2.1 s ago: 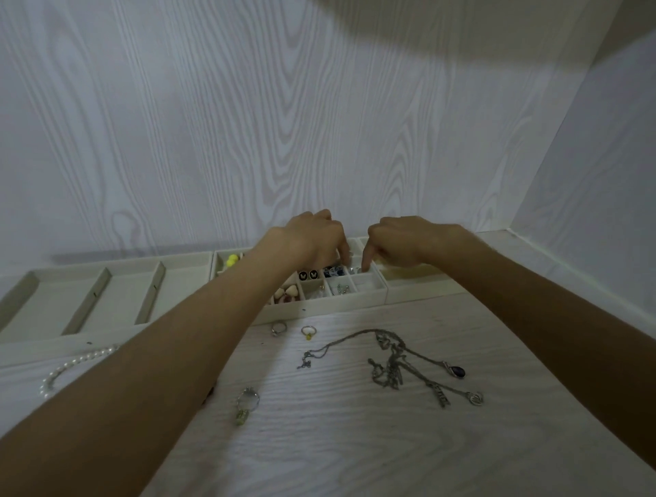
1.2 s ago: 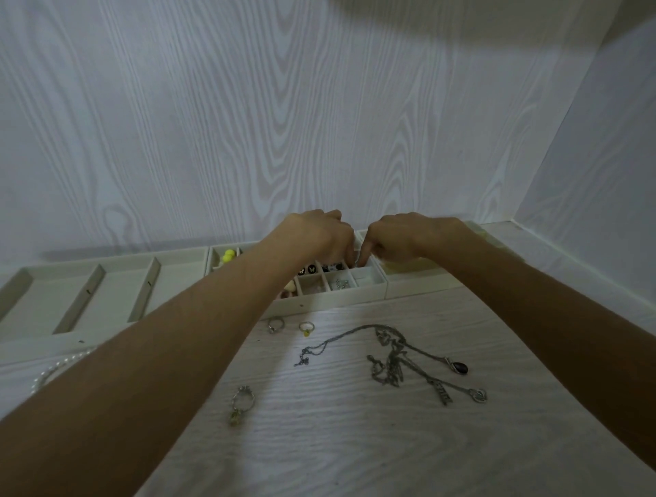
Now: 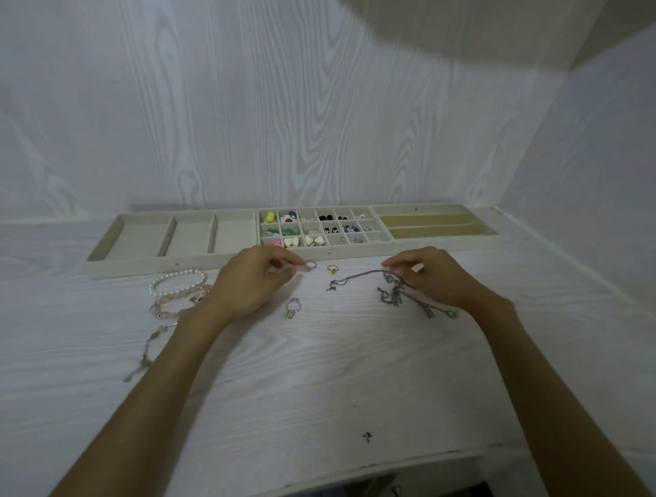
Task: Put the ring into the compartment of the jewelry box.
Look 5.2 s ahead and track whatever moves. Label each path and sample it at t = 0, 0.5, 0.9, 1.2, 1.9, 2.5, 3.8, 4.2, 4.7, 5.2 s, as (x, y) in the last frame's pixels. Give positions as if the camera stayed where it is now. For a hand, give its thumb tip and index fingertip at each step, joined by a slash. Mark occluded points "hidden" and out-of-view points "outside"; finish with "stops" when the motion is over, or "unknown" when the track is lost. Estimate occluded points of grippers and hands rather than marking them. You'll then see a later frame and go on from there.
silver stud earring: (290, 314) (290, 314) (290, 314) (290, 314) (290, 314) (290, 314) (290, 314) (290, 314) (313, 302) (336, 291)
dark red bead bracelet: (249, 290) (249, 290) (249, 290) (247, 291) (242, 294) (256, 306) (307, 292) (307, 315) (296, 326) (259, 332)
bright red bead bracelet with charm: (239, 296) (239, 296) (239, 296) (239, 296) (239, 298) (254, 313) (306, 302) (309, 287) (305, 290) (288, 299)
left hand: (292, 267)/(305, 263) (347, 284)/(359, 270) (346, 269)/(358, 268) (319, 283)/(333, 275) (176, 285)/(203, 281) (193, 308)/(202, 301) (298, 265)/(299, 290) (295, 291)/(312, 289) (295, 314)/(294, 305) (308, 288)/(316, 288)
right hand: (399, 268)/(381, 267) (452, 280)/(441, 277) (434, 298)/(433, 290) (399, 284)/(390, 282) (251, 314)/(241, 301) (242, 302)/(234, 277) (312, 263)/(316, 255) (326, 305)/(320, 294) (330, 339)/(330, 330) (338, 290)/(338, 288)

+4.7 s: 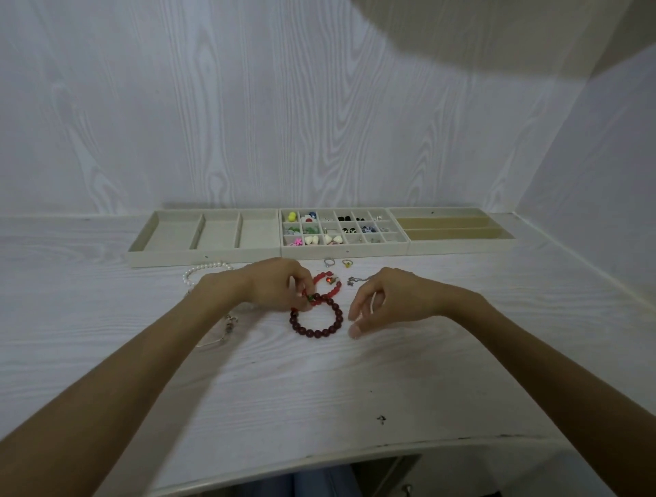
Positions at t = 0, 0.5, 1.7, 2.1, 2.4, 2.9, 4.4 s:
silver stud earring: (332, 297) (354, 286) (344, 246) (348, 240) (348, 236) (350, 219) (347, 188)
dark red bead bracelet: (316, 317) (281, 320) stops
bright red bead bracelet with charm: (324, 285) (308, 293) stops
left hand: (314, 306)/(314, 298) (328, 282)/(335, 283) (344, 241)/(347, 234) (345, 236)/(349, 239) (344, 234)/(347, 235) (353, 215)/(348, 207) (325, 207)/(327, 203)
right hand: (348, 330)/(348, 322) (356, 284)/(356, 282) (349, 244)/(344, 246) (352, 236)/(349, 239) (352, 232)/(349, 235) (348, 216)/(346, 208) (348, 184)/(348, 183)

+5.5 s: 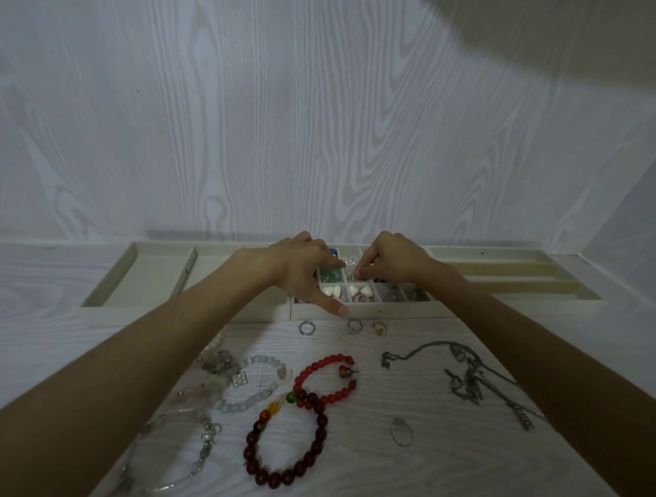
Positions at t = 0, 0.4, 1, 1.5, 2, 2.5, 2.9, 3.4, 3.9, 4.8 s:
thin silver ring: (402, 432) (402, 432) (402, 432) (402, 432) (402, 432) (402, 432) (402, 432) (400, 413) (420, 363) (455, 275)
left hand: (346, 313)/(347, 261) (345, 316)/(345, 260) (359, 316)/(356, 270) (358, 316)/(355, 273) (356, 315)/(355, 275) (344, 299)/(349, 299) (331, 390)/(338, 384) (335, 356)/(347, 350) (343, 335)/(353, 354) (439, 295)/(433, 295)
right hand: (352, 272)/(352, 271) (355, 273)/(355, 271) (373, 260)/(357, 274) (374, 262)/(356, 276) (379, 255)/(354, 267) (426, 309)/(407, 306) (449, 447)/(425, 435) (392, 440)/(389, 418) (413, 399)/(429, 399) (467, 259)/(462, 260)

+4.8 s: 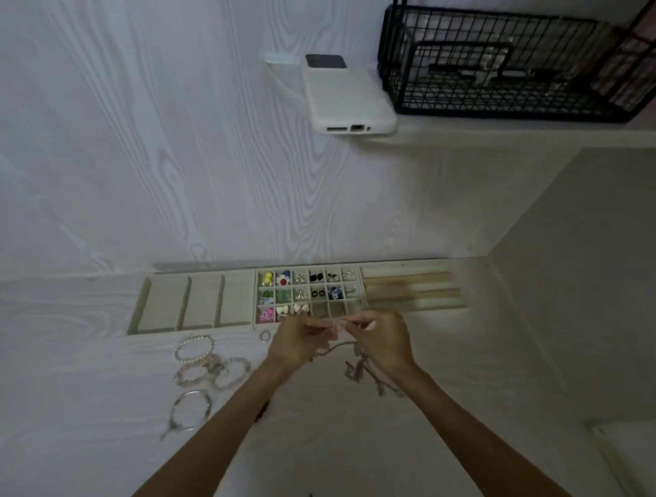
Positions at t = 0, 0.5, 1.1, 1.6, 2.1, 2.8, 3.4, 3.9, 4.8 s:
thin silver ring: (339, 324) (359, 299) (358, 304) stops
gold ring with yellow stone: hidden hidden hidden hidden hidden (341, 308) (359, 301) hidden hidden
left hand: (329, 336)/(330, 332) (296, 332)/(298, 328) (301, 341)/(309, 331) (304, 338)/(316, 326) (315, 325)/(310, 330) (342, 307)/(341, 309) (296, 332)/(293, 326) (270, 347)/(271, 342) (298, 329)/(282, 334)
right hand: (340, 322)/(340, 320) (359, 299)/(360, 299) (359, 298)/(354, 297) (368, 300)/(351, 300) (376, 298)/(356, 301) (348, 307)/(343, 304) (358, 301)/(360, 300) (356, 306)/(358, 295) (368, 293)/(351, 304)

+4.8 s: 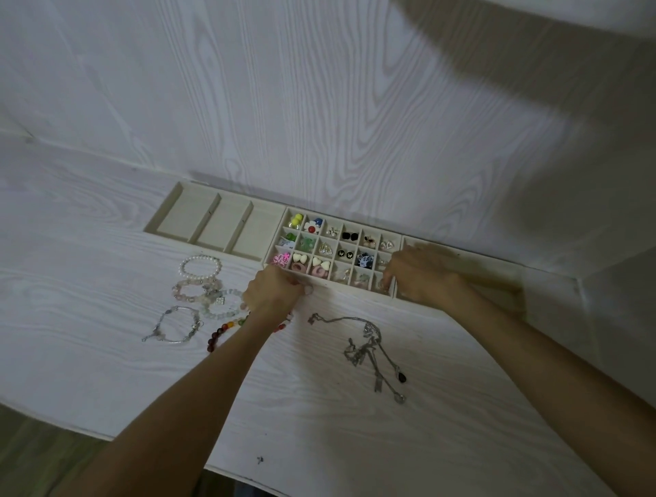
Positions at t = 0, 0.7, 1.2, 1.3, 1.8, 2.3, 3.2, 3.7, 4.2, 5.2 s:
silver open ring: (308, 289) (334, 281) (358, 273) (358, 275) (397, 270) (379, 286) (381, 287) (382, 286) hidden hidden
silver band ring: (273, 283) (273, 283) (273, 283) (273, 283) (273, 283) (273, 283) (273, 283) (273, 293) (286, 288) hidden
left hand: (309, 285)/(291, 284) (321, 279)/(312, 281) (358, 270)/(354, 279) (357, 273)/(354, 277) (262, 280)/(264, 283) (278, 279)/(272, 279) (278, 286)/(276, 285) (270, 285)/(264, 286) (284, 282)/(281, 284) (387, 274)/(385, 270)
right hand: (403, 273)/(378, 279) (382, 268)/(373, 265) (362, 268)/(365, 263) (363, 269)/(364, 265) (396, 267)/(398, 264) (395, 276)/(373, 280) (398, 276)/(379, 281) (391, 263)/(378, 269) (316, 289)/(313, 286) (452, 280)/(442, 284)

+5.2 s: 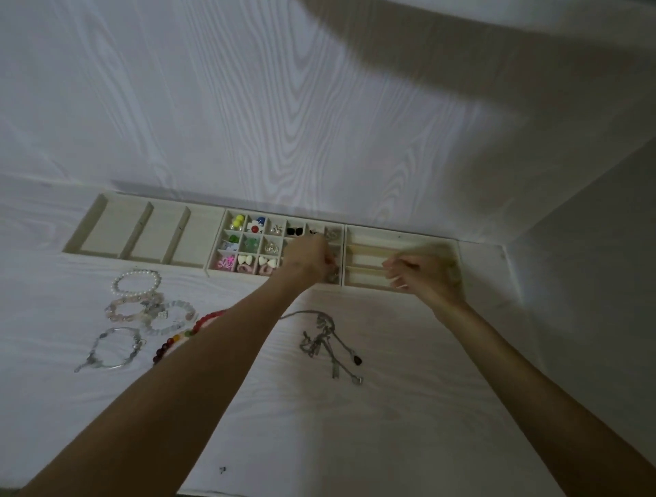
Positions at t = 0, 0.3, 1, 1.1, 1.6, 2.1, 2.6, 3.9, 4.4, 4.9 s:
left hand: (333, 263)/(332, 260) (329, 266)/(327, 263) (324, 262)/(323, 263) (321, 261)/(316, 261) (317, 290)/(324, 286) (311, 296)/(334, 264) (319, 292)/(329, 277) (316, 290)/(322, 284) (316, 296)/(321, 289) (313, 296)/(329, 270)
right hand: (392, 260)/(383, 266) (384, 267)/(372, 272) (349, 275)/(327, 273) (346, 274)/(328, 273) (357, 262)/(334, 265) (359, 259)/(329, 265) (348, 263)/(331, 263) (346, 274)/(326, 272) (353, 266)/(329, 269) (357, 263)/(330, 264)

